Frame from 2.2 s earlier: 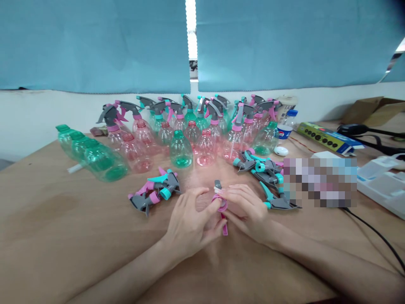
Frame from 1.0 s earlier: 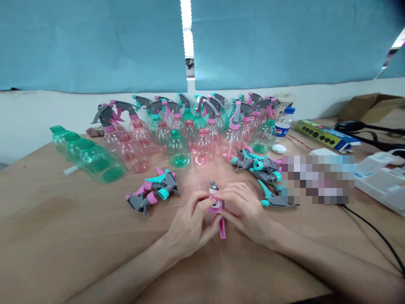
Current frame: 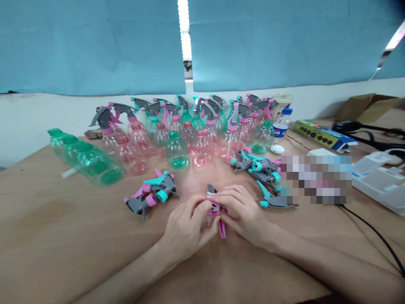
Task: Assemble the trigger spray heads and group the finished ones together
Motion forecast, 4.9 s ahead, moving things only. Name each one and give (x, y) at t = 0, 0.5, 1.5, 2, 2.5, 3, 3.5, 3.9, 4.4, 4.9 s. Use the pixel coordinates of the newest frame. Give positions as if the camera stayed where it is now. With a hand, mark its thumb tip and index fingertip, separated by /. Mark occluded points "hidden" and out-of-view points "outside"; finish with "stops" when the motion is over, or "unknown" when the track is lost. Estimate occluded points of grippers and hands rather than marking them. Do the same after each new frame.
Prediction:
pink and gray trigger spray head: (216, 209) (220, 206) (224, 195) (223, 199) (222, 201) (221, 210) stops
small white gasket: hidden hidden (206, 200) (207, 199) (205, 204) (213, 210) (213, 210) (216, 206) stops
left hand: (215, 215)/(214, 208) (208, 207)/(215, 204) (202, 201)/(204, 205) (208, 204)/(204, 202) (200, 202)/(207, 204) (208, 211)/(210, 207) (209, 210)/(207, 211) (212, 222)/(215, 216) (217, 223)/(218, 213) (219, 224)/(218, 217)
right hand: (217, 211)/(210, 202) (215, 210)/(211, 201) (222, 196)/(222, 186) (220, 200)/(221, 190) (218, 203)/(216, 194) (215, 214)/(213, 204) (213, 217)/(211, 205) (217, 213)/(215, 202) stops

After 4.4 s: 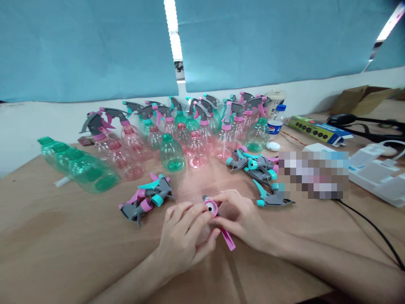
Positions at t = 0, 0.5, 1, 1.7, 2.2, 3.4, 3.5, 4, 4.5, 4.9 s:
pink and gray trigger spray head: (215, 212) (215, 213) (216, 212) (216, 213) (215, 213) (150, 184) (142, 190) (156, 199) stops
left hand: (212, 227)/(213, 217) (214, 228)/(213, 220) (213, 222)/(213, 216) (210, 222)/(216, 213) (209, 222)/(213, 208) (222, 254)/(215, 258) (223, 249)/(216, 253) (211, 226)/(209, 234) (199, 212)/(202, 217) (201, 210)/(203, 214)
right hand: (214, 216)/(210, 204) (214, 218)/(211, 205) (214, 216)/(211, 203) (213, 217)/(209, 205) (213, 216)/(209, 206) (140, 193)/(145, 184) (132, 197)/(138, 187) (134, 189)/(149, 176) (241, 169)/(244, 169) (246, 169)/(251, 155)

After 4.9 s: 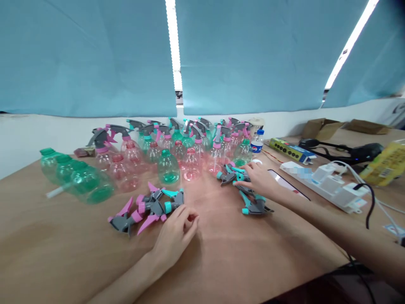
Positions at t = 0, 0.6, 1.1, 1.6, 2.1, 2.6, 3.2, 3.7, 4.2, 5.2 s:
teal and gray trigger spray head: (246, 189) (243, 190) (243, 184) (206, 198) (206, 210) (204, 211) (204, 217) (203, 218) (208, 203) (205, 214)
small white gasket: hidden hidden hidden (204, 198) (203, 213) (203, 214) (203, 220) (203, 221) (204, 222) (200, 216)
left hand: (195, 217)/(197, 222) (195, 218)/(197, 222) (196, 220)/(197, 225) (195, 218)/(198, 217) (201, 221)/(203, 216) (203, 221)/(207, 213) (197, 220)/(202, 221) (197, 215)/(200, 222) (197, 220)/(200, 226) (200, 219)/(203, 217)
right hand: (235, 182)/(239, 170) (237, 196)/(235, 181) (243, 188)/(239, 184) (208, 202)/(205, 200) (204, 220)/(201, 214) (205, 218)/(198, 211) (203, 223)/(199, 217) (201, 224)/(199, 217) (208, 210)/(205, 204) (205, 222)/(199, 212)

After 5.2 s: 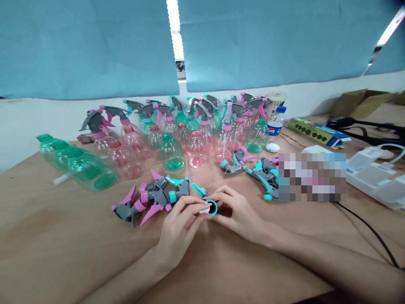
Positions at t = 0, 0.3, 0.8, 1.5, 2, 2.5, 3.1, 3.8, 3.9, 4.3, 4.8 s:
teal and gray trigger spray head: (211, 205) (210, 206) (210, 217) (211, 211) (212, 207) (213, 209) (213, 210) (214, 208) (214, 208) (214, 209) (213, 214)
small white gasket: (205, 209) (209, 213) (211, 219) (211, 214) (212, 210) (211, 211) (212, 211) (213, 209) (213, 209) (213, 212) (212, 215)
left hand: (205, 213)/(209, 211) (212, 221)/(214, 216) (207, 224)/(211, 216) (207, 221)/(214, 216) (206, 215)/(213, 213) (206, 214)/(211, 211) (206, 216)/(211, 215) (215, 227)/(215, 220) (216, 227)/(215, 219) (224, 240)/(219, 223) (219, 248)/(217, 228)
right hand: (211, 214)/(204, 204) (211, 216)/(204, 206) (209, 229)/(203, 220) (214, 221)/(206, 214) (214, 216)/(208, 210) (217, 216)/(205, 206) (214, 216)/(208, 208) (213, 217)/(210, 210) (213, 217)/(209, 210) (215, 220)/(209, 211) (210, 227)/(212, 219)

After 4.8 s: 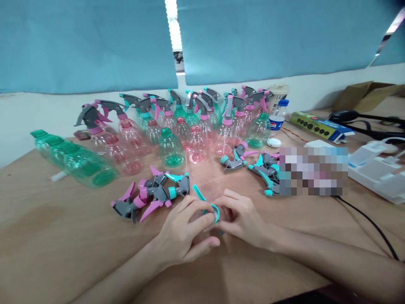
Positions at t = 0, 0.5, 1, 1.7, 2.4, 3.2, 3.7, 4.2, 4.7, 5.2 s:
teal and gray trigger spray head: (213, 210) (212, 212) (212, 211) (213, 205) (165, 192) (162, 197) stops
small white gasket: (212, 211) (212, 214) (211, 213) (213, 207) (168, 191) (165, 196) stops
teal and gray trigger spray head: (232, 162) (232, 162) (232, 162) (232, 162) (232, 162) (232, 162) (232, 163) (235, 202) (214, 200) (214, 198)
left hand: (220, 244)/(218, 223) (209, 228)/(211, 212) (208, 221)/(212, 219) (215, 216)/(214, 206) (171, 199)/(174, 184) (203, 178)/(205, 174) (233, 174)/(229, 163) unknown
right hand: (210, 222)/(213, 215) (210, 223)/(210, 213) (211, 219)/(208, 213) (216, 215)/(209, 204) (209, 221)/(208, 201) (209, 216)/(211, 219) (211, 210)/(212, 213) (223, 192)/(219, 192) (211, 211)/(209, 199) (212, 210)/(207, 198)

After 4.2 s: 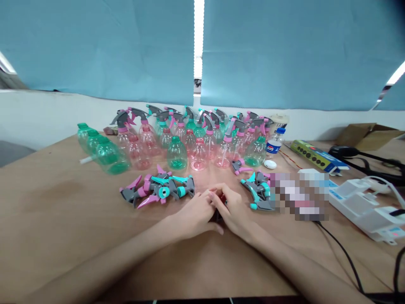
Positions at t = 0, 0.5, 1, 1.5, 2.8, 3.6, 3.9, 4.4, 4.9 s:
teal and gray trigger spray head: (219, 205) (203, 201) (203, 199) stops
right hand: (210, 194)/(207, 195) (198, 209)/(199, 200) (199, 209)/(198, 198) (206, 205)/(199, 195) stops

